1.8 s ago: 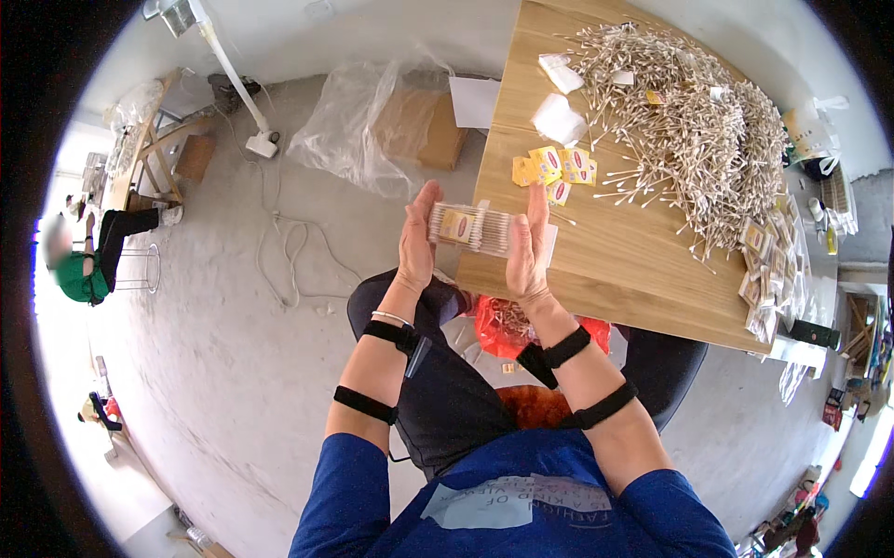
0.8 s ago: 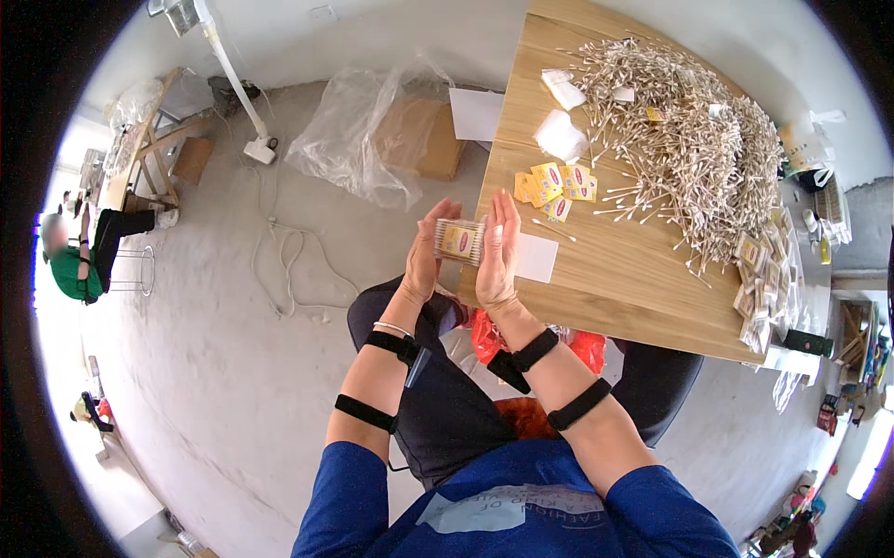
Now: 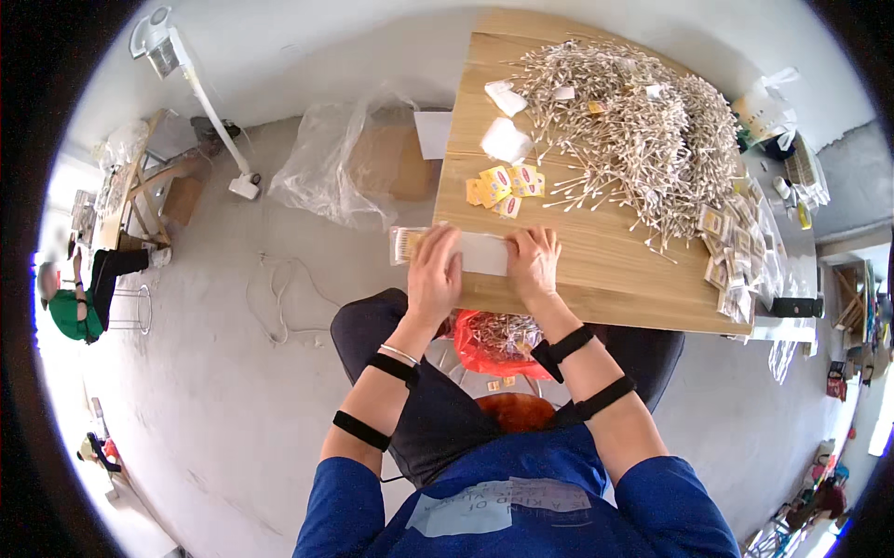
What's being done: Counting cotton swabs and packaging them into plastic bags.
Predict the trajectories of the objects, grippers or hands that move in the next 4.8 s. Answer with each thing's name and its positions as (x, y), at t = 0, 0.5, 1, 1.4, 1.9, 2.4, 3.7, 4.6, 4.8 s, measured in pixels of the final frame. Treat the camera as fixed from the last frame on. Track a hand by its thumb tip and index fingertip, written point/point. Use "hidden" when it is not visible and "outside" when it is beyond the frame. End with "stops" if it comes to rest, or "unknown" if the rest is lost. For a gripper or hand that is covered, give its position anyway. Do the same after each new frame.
small bunch of cotton swabs: hidden hidden (564, 232) (542, 246) (532, 253) (535, 260) (536, 272) hidden hidden
left hand: (448, 254)/(444, 230) (522, 276)/(521, 270) (523, 279)/(524, 261) (520, 273)/(511, 235) (524, 275)/(517, 240) (521, 272)/(513, 240) (525, 274)/(516, 259) (538, 249)/(539, 246) (544, 265)/(554, 265)
right hand: (513, 243)/(513, 232) (568, 201)/(559, 177) (537, 257)/(533, 237) (593, 250)/(593, 230) (545, 248)/(540, 239) (567, 243)/(563, 232) (555, 243)/(554, 234) (538, 269)/(539, 265) (546, 281)/(540, 278)

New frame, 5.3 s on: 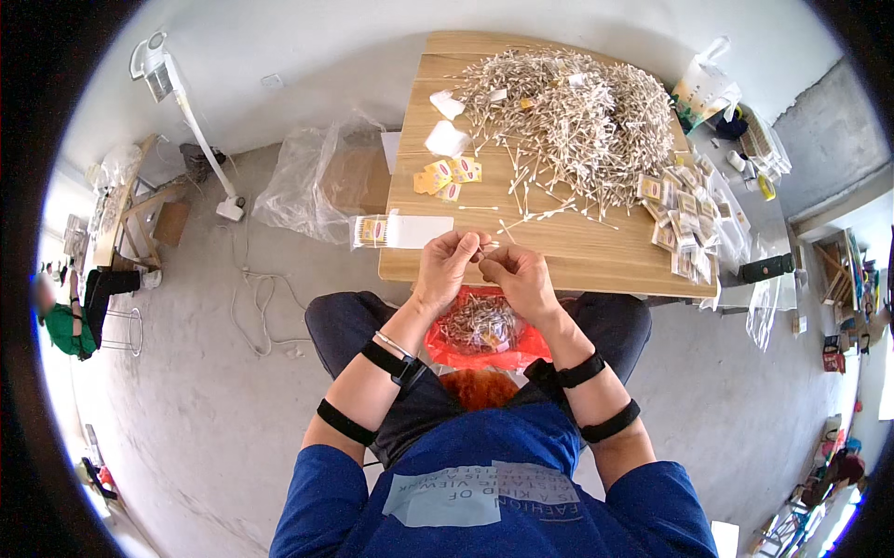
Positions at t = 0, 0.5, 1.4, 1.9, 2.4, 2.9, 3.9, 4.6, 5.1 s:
single cotton swab: (487, 248) (482, 252) (474, 268) (481, 274) (481, 274) (484, 270) (489, 256) hidden hidden
left hand: (475, 237)/(487, 242) (476, 253)/(485, 250) (467, 268)/(474, 270) (475, 270)/(482, 273) (478, 273)/(484, 273) (474, 266)/(482, 266) (470, 260)/(474, 238) (471, 261)/(471, 233) (470, 259)/(458, 218)
right hand: (485, 259)/(481, 264) (487, 264)/(480, 277) (494, 281)/(492, 298) (491, 280)/(493, 292) (492, 278)/(491, 293) (495, 274)/(492, 294) (515, 247)/(521, 242) (486, 226)/(489, 222) (521, 234)/(513, 221)

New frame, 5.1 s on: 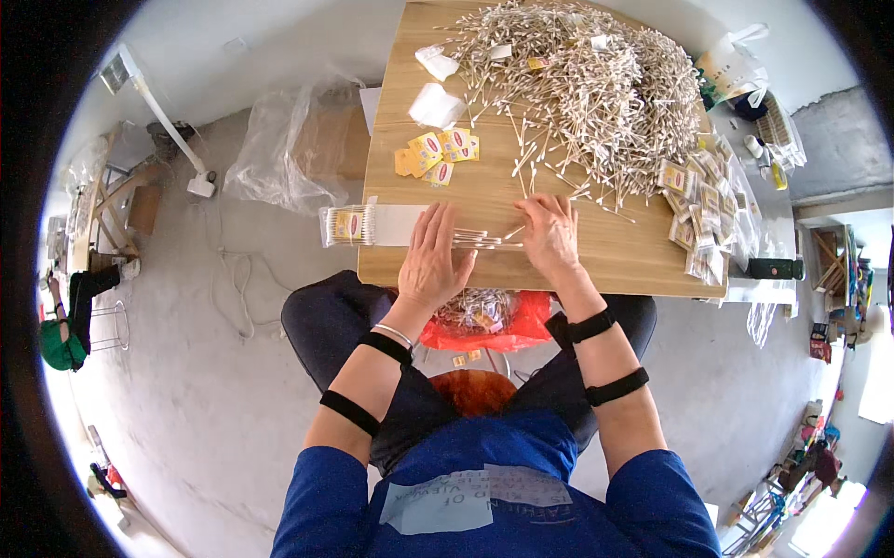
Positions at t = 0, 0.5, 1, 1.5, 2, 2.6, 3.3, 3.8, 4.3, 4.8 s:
left hand: (465, 252)/(450, 206) (446, 244)/(420, 201) (468, 246)/(463, 211) (470, 245)/(462, 220) (472, 247)/(464, 219) (473, 247)/(462, 215) (473, 243)/(463, 215) (473, 244)/(461, 218) (474, 243)/(449, 206) (475, 245)/(459, 209)
right hand: (524, 222)/(515, 207) (490, 239)/(474, 228) (532, 232)/(528, 221) (496, 219)/(500, 215) (507, 206)/(511, 203) (526, 209)/(532, 206) (529, 224)/(527, 208) (515, 181)/(513, 171) (469, 199)/(468, 193) (536, 226)/(535, 208)

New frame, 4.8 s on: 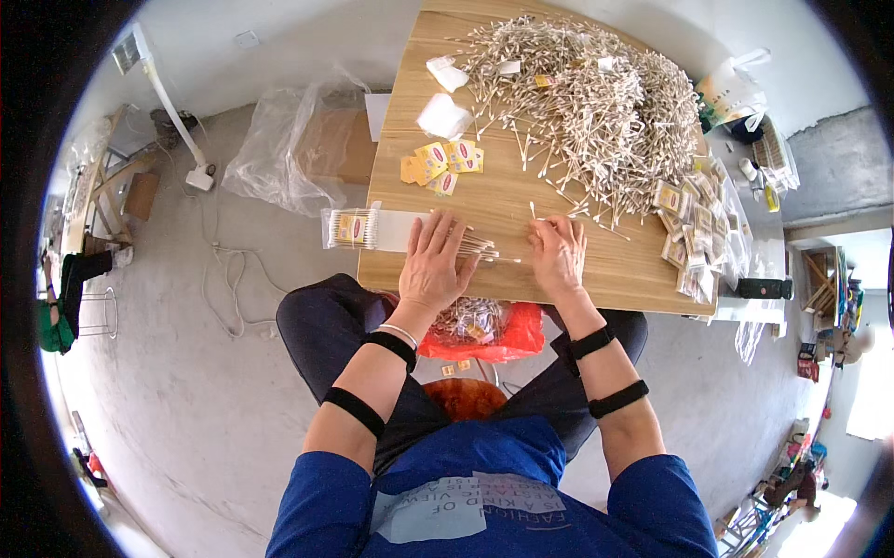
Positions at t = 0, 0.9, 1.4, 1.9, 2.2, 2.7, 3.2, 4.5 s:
small bunch of cotton swabs: (478, 248) (477, 248) (481, 248) (479, 247) (473, 246) (462, 241) (443, 238) (466, 240)
left hand: (473, 256)/(459, 220) (473, 256)/(455, 222) (474, 250)/(457, 218) (470, 251)/(457, 218) (443, 242)/(444, 213) (435, 243)/(441, 212) (424, 243)/(427, 208) (449, 244)/(445, 224)
right hand: (532, 240)/(532, 222) (513, 236)/(506, 210) (531, 286)/(527, 269) (516, 317)/(517, 308) (519, 274)/(521, 265) (487, 244)/(484, 239) (460, 242)/(457, 237) (506, 217)/(503, 211)

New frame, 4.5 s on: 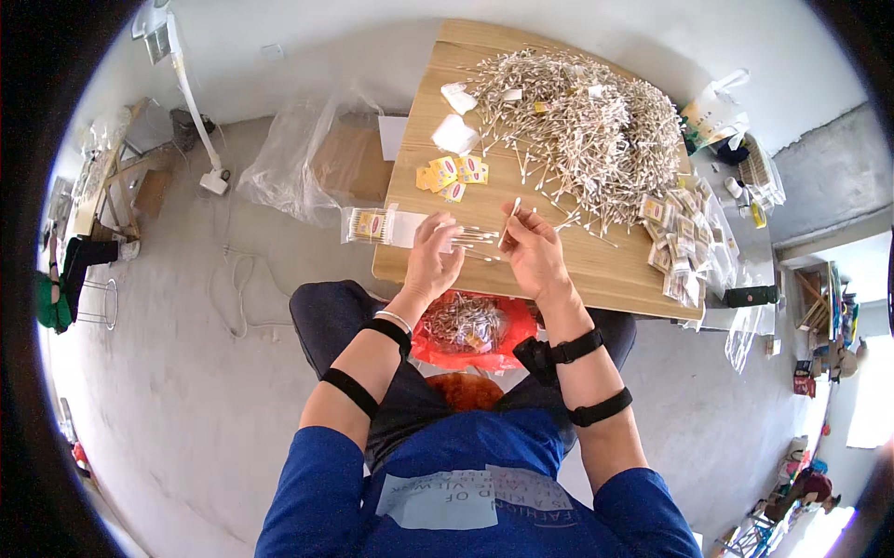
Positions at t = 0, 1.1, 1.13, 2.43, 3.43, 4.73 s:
single cotton swab: (508, 223) (530, 271) (530, 271) (518, 278) (455, 270) hidden
left hand: (457, 244)/(454, 226) (528, 279)/(521, 253) (528, 278)/(519, 250) (512, 282)/(520, 265) (441, 283)/(435, 261) (479, 248)/(475, 229)
right hand: (509, 218)/(506, 213) (526, 280)/(533, 273) (525, 281)/(533, 275) (518, 295)/(512, 287) (473, 282)/(479, 279) (493, 262)/(493, 260)

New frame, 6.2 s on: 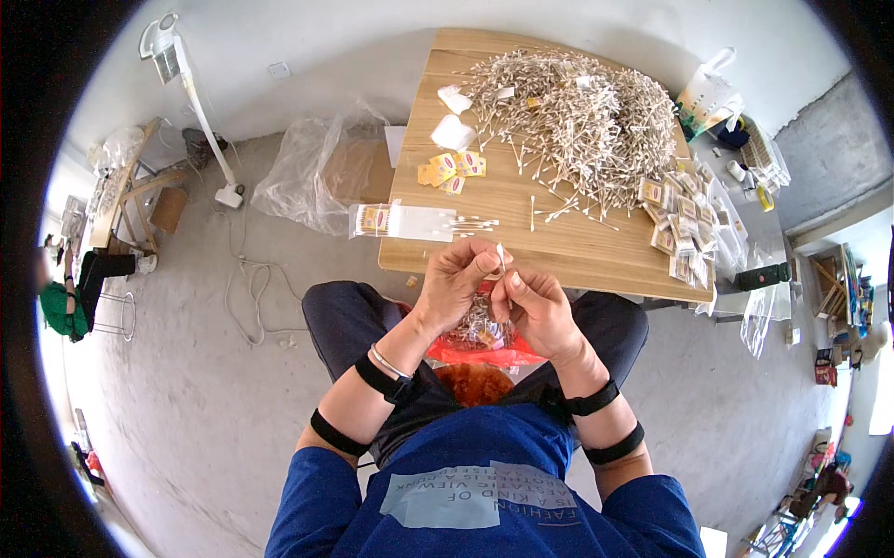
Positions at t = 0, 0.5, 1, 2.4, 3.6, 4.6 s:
single cotton swab: (501, 264) (501, 272) (466, 265) hidden hidden hidden
single cotton swab: hidden hidden hidden hidden (477, 223) (492, 259)
left hand: (494, 253)/(500, 262) (494, 272)/(498, 275) (450, 268)/(440, 251) (470, 259)/(460, 225) (467, 220)/(456, 206) (485, 249)/(491, 249)
right hand: (511, 275)/(498, 299) (508, 280)/(494, 301) (485, 277)/(488, 272) (499, 235)/(497, 227) (490, 236)/(493, 229) (496, 274)/(493, 283)

